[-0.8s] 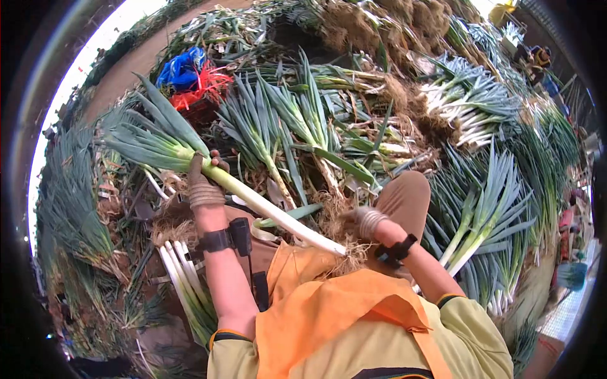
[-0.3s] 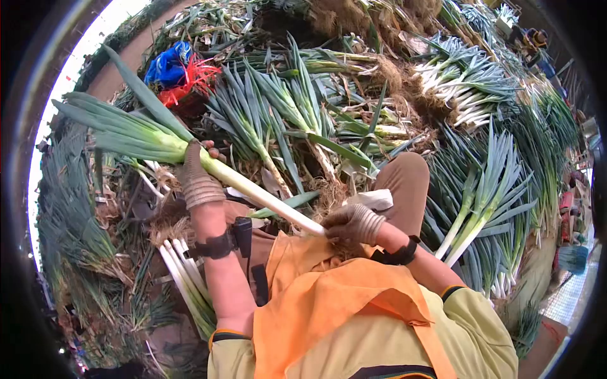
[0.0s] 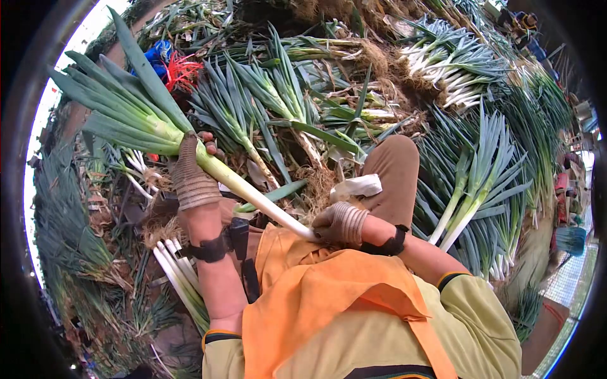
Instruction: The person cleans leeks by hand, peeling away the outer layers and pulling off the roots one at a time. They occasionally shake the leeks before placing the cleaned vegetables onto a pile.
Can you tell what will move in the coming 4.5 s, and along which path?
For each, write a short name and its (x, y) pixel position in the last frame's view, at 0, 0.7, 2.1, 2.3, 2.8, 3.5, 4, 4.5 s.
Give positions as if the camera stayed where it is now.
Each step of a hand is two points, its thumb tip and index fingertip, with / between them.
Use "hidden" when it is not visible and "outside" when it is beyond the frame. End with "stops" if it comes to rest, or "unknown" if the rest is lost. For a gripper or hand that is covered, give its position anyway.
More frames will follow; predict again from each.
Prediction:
leek with long white stalk: (212, 166) (172, 151) (239, 122) (409, 85) (446, 191) (442, 178) stops
left hand: (190, 137)/(191, 133) (138, 141)/(151, 130) (231, 127)/(231, 107) (386, 92)/(387, 63) (262, 174)/(261, 175) (276, 176)/(279, 178) (247, 146)/(257, 138) (257, 153)/(255, 148)
right hand: (319, 231)/(318, 230) (358, 160)/(346, 151) (326, 187)/(323, 180) (400, 207)/(403, 197) (421, 251)/(423, 255) (283, 194)/(287, 186) (290, 215)/(297, 205) (301, 208)/(309, 201)

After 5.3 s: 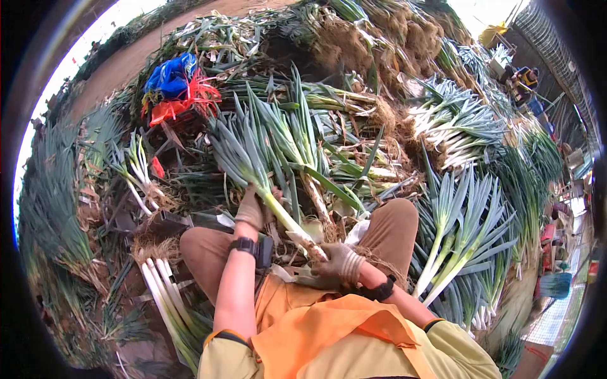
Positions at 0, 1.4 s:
leek with fanned green leaves: (267, 197) (148, 153)
left hand: (262, 182)/(268, 184) (123, 123)/(132, 125)
right hand: (313, 268)/(315, 254) (366, 273)/(367, 271)

